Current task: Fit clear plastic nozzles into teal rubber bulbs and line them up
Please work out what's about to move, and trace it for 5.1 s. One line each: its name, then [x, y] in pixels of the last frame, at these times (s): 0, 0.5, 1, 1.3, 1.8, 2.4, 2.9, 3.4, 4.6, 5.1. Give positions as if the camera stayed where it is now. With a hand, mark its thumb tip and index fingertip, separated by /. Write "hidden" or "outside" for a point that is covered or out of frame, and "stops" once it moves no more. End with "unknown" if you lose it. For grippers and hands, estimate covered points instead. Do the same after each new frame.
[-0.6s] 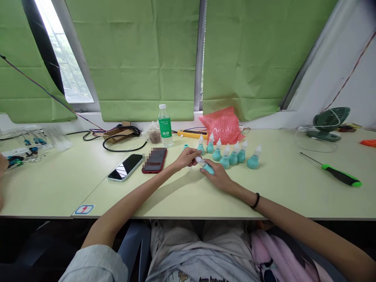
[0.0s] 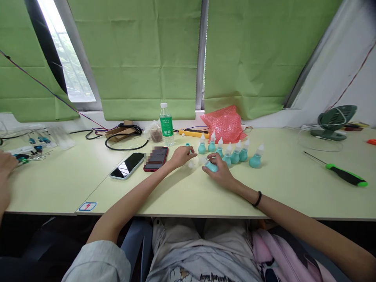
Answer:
teal rubber bulb: [211, 167] [209, 171] [212, 170] [212, 171] [212, 168] [218, 170] [210, 172] [210, 167] [206, 165] [202, 163]
left hand: [198, 155]/[195, 155] [196, 154]/[196, 157] [205, 160]/[203, 161] [205, 159]/[206, 159] [206, 158]/[206, 159] [198, 157]/[198, 159] [183, 160]/[184, 161] [206, 158]/[199, 166] [184, 154]/[180, 150] [192, 151]/[192, 148]
right hand: [205, 168]/[207, 158] [205, 162]/[203, 163] [208, 158]/[205, 162] [209, 158]/[206, 161] [211, 158]/[207, 161] [213, 158]/[209, 162] [205, 168]/[204, 164] [203, 169]/[203, 167] [205, 165]/[202, 161] [204, 164]/[202, 154]

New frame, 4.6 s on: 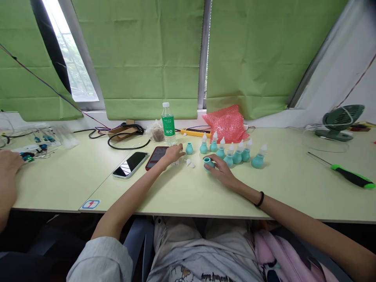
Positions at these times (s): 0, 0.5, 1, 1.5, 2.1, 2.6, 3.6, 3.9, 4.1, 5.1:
teal rubber bulb: [208, 164] [204, 162] [201, 154] [196, 156] [197, 153] stops
teal rubber bulb: [229, 160] [229, 160] [229, 160] [223, 161] [217, 162] [214, 166] [213, 172] stops
translucent plastic nozzle: [231, 147] [231, 147] [231, 147] [221, 152] [210, 158] [204, 159] hidden hidden hidden hidden
left hand: [185, 153]/[182, 150] [194, 151]/[194, 147] [199, 154]/[198, 152] [196, 154]/[196, 152] [209, 160]/[207, 154] [205, 154]/[204, 159] [202, 158]/[201, 160] [208, 164]/[205, 166] [207, 164]/[205, 168] [205, 163]/[206, 164]
right hand: [206, 165]/[204, 161] [206, 163]/[204, 154] [210, 163]/[211, 154] [223, 154]/[224, 143] [210, 162]/[209, 155] [206, 165]/[208, 169] [210, 158]/[205, 164] [209, 158]/[206, 167] stops

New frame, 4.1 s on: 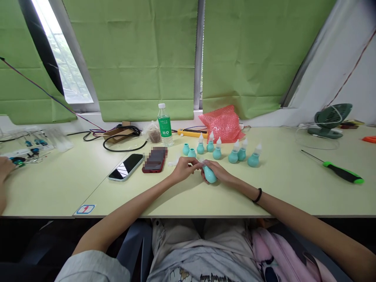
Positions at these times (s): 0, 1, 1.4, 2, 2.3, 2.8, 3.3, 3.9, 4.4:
teal rubber bulb: [210, 175] [208, 173] [208, 173] [215, 168] [210, 172] [207, 172] [206, 175] [209, 161] [200, 154]
left hand: [203, 164]/[202, 168] [202, 163]/[202, 165] [202, 165]/[202, 166] [192, 160]/[191, 163] [181, 159]/[182, 160] [203, 167]/[194, 174] [202, 167]/[193, 176] [199, 167]/[193, 166] [194, 167]/[194, 160]
right hand: [205, 160]/[202, 169] [207, 161]/[203, 168] [206, 162]/[203, 169] [211, 155]/[206, 162] [203, 169]/[202, 165] [199, 177]/[197, 174] [198, 180]/[197, 179] [205, 160]/[203, 159] [199, 153]/[200, 147]

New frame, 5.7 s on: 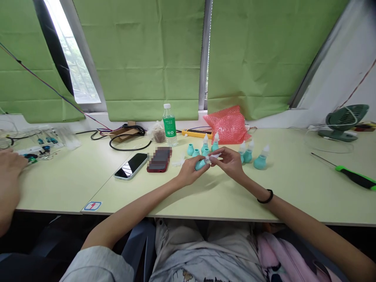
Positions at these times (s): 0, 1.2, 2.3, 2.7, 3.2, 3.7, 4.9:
teal rubber bulb: [200, 164] [200, 168] [215, 170] [214, 170] [215, 171] [223, 164] [211, 175]
left hand: [209, 166]/[208, 161] [204, 159]/[199, 157] [204, 161]/[205, 163] [203, 162]/[205, 160] [204, 162]/[205, 163] [197, 152]/[198, 155] [207, 165]/[198, 175]
right hand: [211, 161]/[213, 156] [205, 171]/[204, 163] [212, 166]/[210, 168] [211, 164]/[211, 168] [211, 167]/[210, 169] [219, 157]/[215, 163] [203, 179]/[201, 179]

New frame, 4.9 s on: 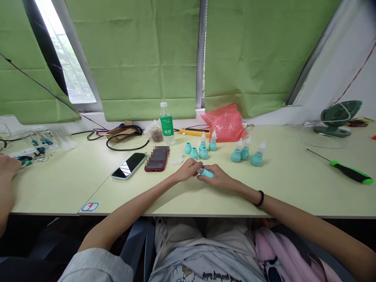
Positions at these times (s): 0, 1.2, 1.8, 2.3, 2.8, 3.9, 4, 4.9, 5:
teal rubber bulb: [207, 173] [211, 157] stops
teal rubber bulb: [236, 156] hidden [230, 151] [212, 168] [215, 169] [211, 167] stops
translucent plastic nozzle: [240, 144] hidden [226, 143] [200, 163] [196, 160] hidden hidden hidden hidden
left hand: [204, 163]/[195, 173] [185, 159]/[189, 152] [186, 154]/[190, 151] [201, 162]/[197, 165] [198, 152]/[197, 167] [203, 166]/[204, 164] [203, 166]/[203, 166] stops
right hand: [200, 177]/[198, 178] [227, 145]/[234, 133] [226, 148]/[227, 140] [203, 170]/[200, 161] [204, 169]/[206, 166] [205, 168]/[202, 166] stops

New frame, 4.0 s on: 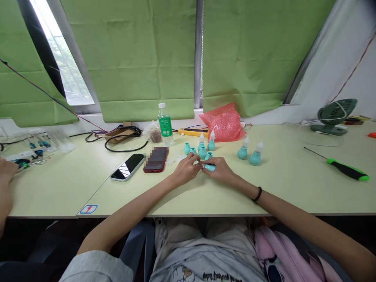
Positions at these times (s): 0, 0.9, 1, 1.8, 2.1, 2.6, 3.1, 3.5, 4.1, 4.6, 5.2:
teal rubber bulb: [210, 167] [209, 168] [209, 168] [211, 164] [213, 163] [207, 168] [209, 175] [222, 150] [216, 153] stops
teal rubber bulb: [242, 153] [242, 153] [242, 153] [242, 153] [242, 153] [242, 153] [242, 153] [242, 153] [242, 153] [228, 166] [211, 181]
translucent plastic nozzle: [246, 141] [246, 141] [246, 141] [246, 141] [246, 141] [246, 141] [246, 141] [246, 141] [246, 141] [230, 149] [210, 159]
left hand: [202, 166]/[202, 166] [201, 166]/[201, 167] [200, 166]/[200, 167] [198, 159]/[198, 161] [186, 154]/[186, 156] [200, 160]/[197, 164] [204, 161]/[195, 173] [198, 156]/[194, 161] [187, 157]/[190, 154] [187, 156]/[190, 151] [213, 177]/[210, 177]
right hand: [204, 168]/[200, 166] [205, 168]/[201, 166] [205, 169]/[201, 166] [204, 163]/[202, 160] [205, 160]/[204, 159] [199, 171]/[201, 170] [200, 174]/[207, 181] [221, 144]/[218, 144] [218, 149]/[220, 140] [240, 146]/[235, 138] [207, 162]/[211, 145]

